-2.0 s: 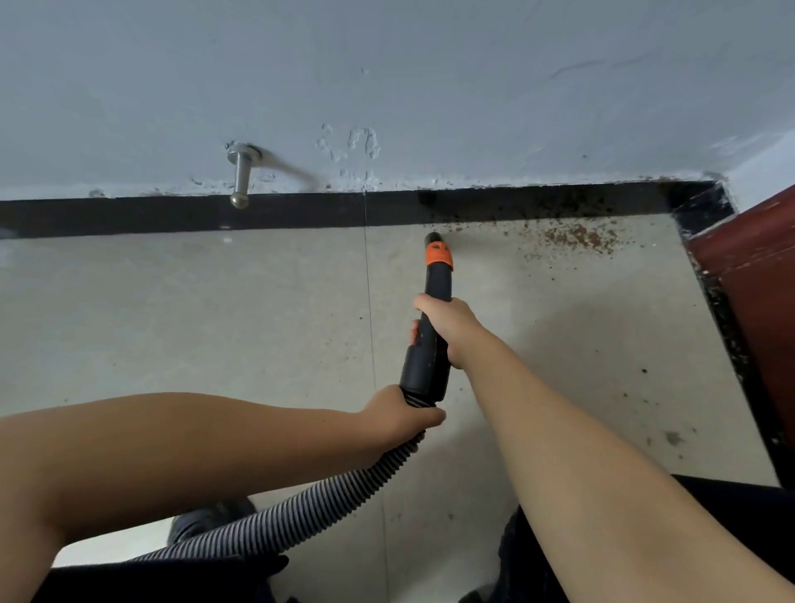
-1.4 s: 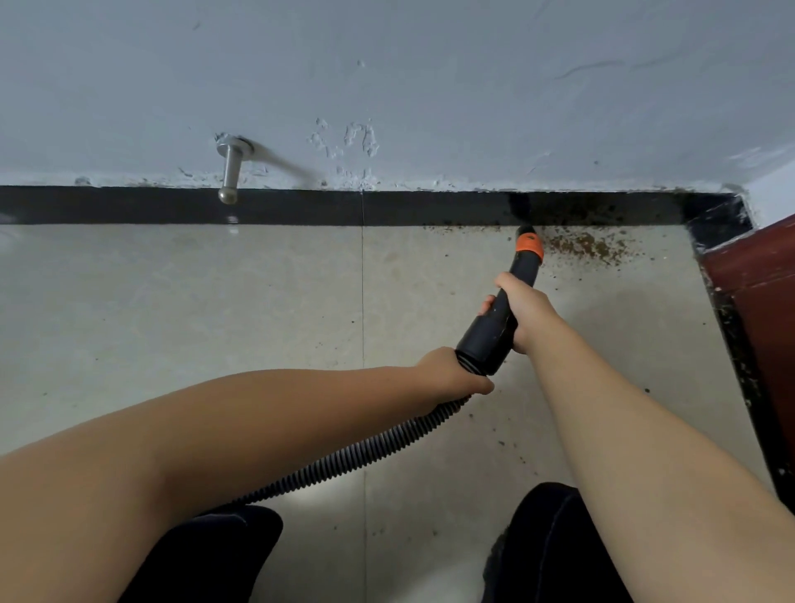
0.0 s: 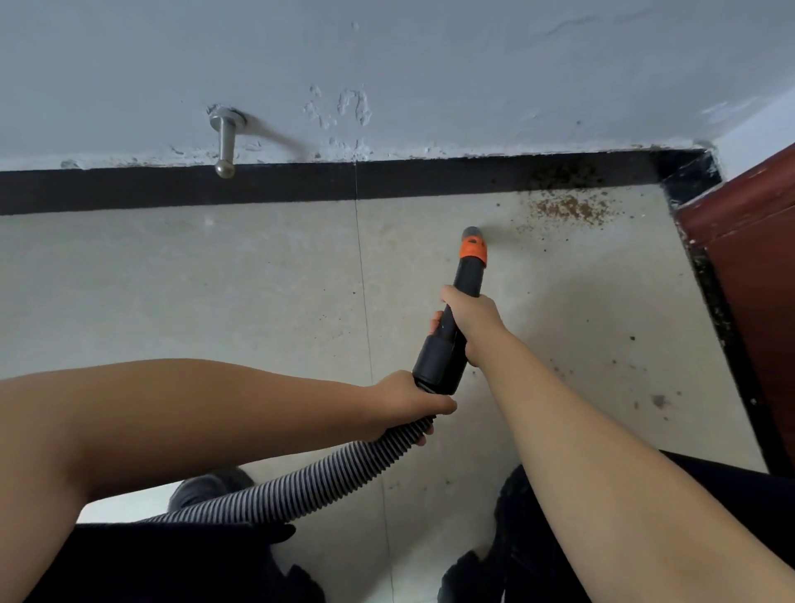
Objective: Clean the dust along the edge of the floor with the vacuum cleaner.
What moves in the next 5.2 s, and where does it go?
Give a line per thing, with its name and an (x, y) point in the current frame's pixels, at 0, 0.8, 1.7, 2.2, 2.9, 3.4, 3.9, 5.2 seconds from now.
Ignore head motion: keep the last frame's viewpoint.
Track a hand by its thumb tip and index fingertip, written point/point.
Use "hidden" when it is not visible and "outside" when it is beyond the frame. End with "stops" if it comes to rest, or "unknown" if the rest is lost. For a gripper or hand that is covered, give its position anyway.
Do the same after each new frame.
ribbed vacuum hose with black and orange suction tube: (439, 366) (464, 334) (486, 315) (541, 325) (551, 337) (565, 324) (614, 342) (560, 355)
left hand: (455, 405)/(437, 402) (477, 369)/(461, 363) (502, 350)/(485, 347) (546, 359)/(536, 350) (556, 371)/(543, 367) (571, 358)/(552, 351) (624, 378)/(608, 366) (588, 387)/(574, 380)
right hand: (438, 302)/(446, 303) (469, 273)/(477, 277) (490, 258)/(496, 261) (551, 271)/(556, 277) (555, 283)/(561, 290) (568, 270)/(573, 276) (609, 289)/(623, 293) (538, 296)/(547, 296)

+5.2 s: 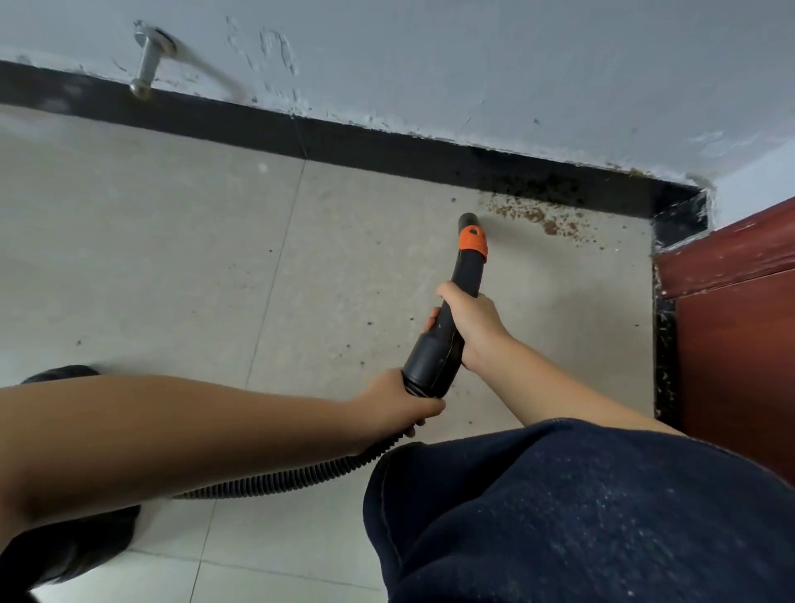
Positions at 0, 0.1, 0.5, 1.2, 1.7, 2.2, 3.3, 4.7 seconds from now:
ribbed vacuum hose with black and orange suction tube: (431, 366) (430, 345) (458, 344) (493, 344) (549, 340) (518, 330) (583, 315) (500, 326)
left hand: (443, 406)/(434, 395) (441, 384)/(433, 374) (460, 382)/(452, 369) (500, 385)/(492, 376) (543, 375)/(532, 359) (517, 368)/(504, 354) (575, 345)/(557, 331) (502, 365)/(491, 353)
right hand: (433, 298)/(444, 301) (428, 280)/(440, 282) (474, 283)/(478, 290) (493, 279)/(499, 284) (571, 287)/(575, 297) (532, 272)/(536, 280) (604, 266)/(607, 274) (495, 264)/(502, 268)

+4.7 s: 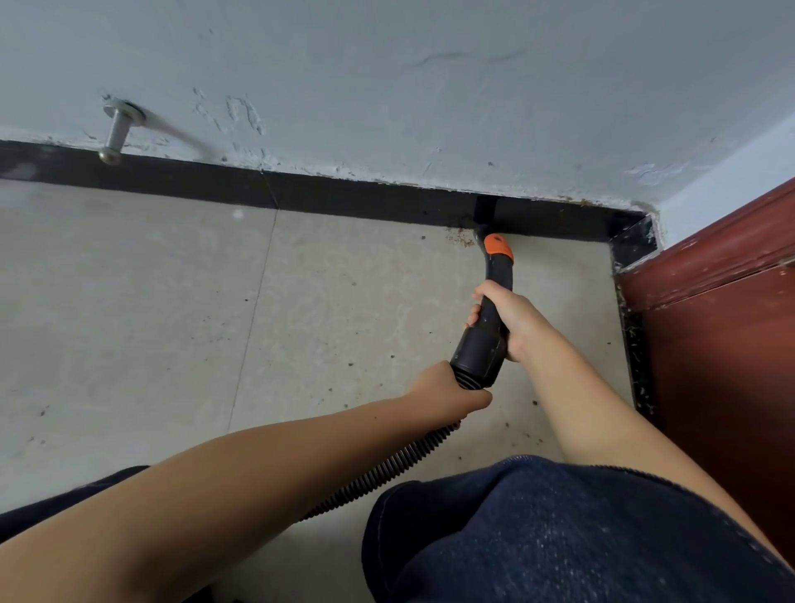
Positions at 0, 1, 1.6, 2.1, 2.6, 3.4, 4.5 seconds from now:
ribbed vacuum hose with black and orange suction tube: (478, 357) (460, 372) (507, 344) (558, 398) (486, 445) (331, 490) (190, 577)
left hand: (484, 397)/(472, 385) (475, 413)/(464, 402) (508, 381)/(496, 371) (555, 442)/(542, 432) (490, 496)/(481, 486) (332, 553)/(322, 550) outside
right hand: (467, 297)/(474, 300) (443, 311)/(450, 313) (513, 287)/(517, 294) (573, 340)/(578, 349) (500, 375)/(506, 382) (346, 399)/(355, 408) (261, 469)/(270, 477)

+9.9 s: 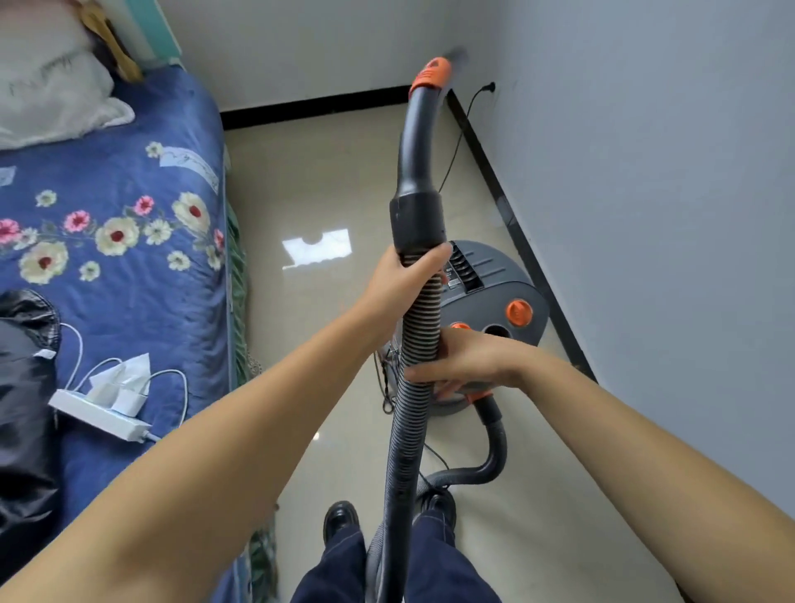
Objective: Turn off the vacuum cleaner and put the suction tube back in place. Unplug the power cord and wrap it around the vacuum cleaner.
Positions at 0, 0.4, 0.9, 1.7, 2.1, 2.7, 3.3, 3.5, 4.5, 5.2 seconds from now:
ribbed vacuum hose with black and orange suction tube: (421, 305) (457, 215) (489, 224) (461, 243) (449, 258) (440, 272) (434, 255) (427, 267) stops
left hand: (448, 249)/(440, 251) (437, 207)/(429, 196) (444, 257)/(443, 231) (447, 226)/(435, 226) (438, 235)/(423, 236) (446, 251)/(426, 237) (423, 233)/(414, 229) (404, 204)/(403, 207) (301, 15)/(306, 26) outside
right hand: (405, 375)/(405, 364) (414, 225)/(417, 221) (566, 177)/(535, 228) (485, 223)/(478, 207) (463, 232)/(469, 237) (449, 248)/(452, 251) (465, 223)/(463, 225) (445, 205)/(440, 212) (349, 52)/(353, 57) outside

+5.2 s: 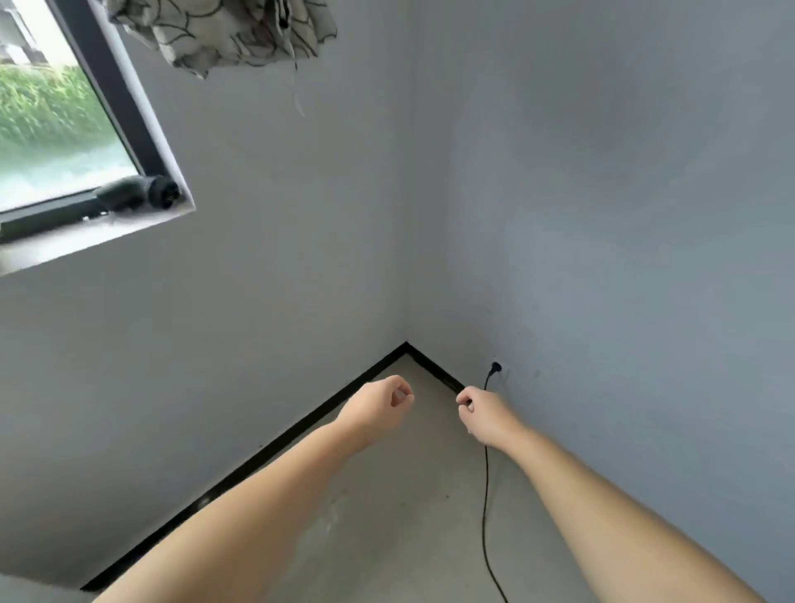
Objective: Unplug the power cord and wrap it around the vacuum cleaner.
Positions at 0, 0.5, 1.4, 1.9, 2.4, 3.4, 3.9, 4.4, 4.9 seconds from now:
black power cord with plug: (486, 497) (486, 497) (479, 413) (475, 411) (483, 417) (585, 464) outside outside hidden
left hand: (405, 394)/(407, 397) (458, 318)/(458, 325) (480, 364)/(487, 351) (484, 373)/(493, 344) (481, 376)/(497, 356) (569, 441)/(551, 412) (573, 562)/(547, 527) outside outside
right hand: (463, 407)/(456, 405) (496, 345)/(496, 353) (499, 365)/(489, 370) (499, 366)/(487, 369) (525, 376)/(512, 374) (592, 509)/(564, 508) unknown

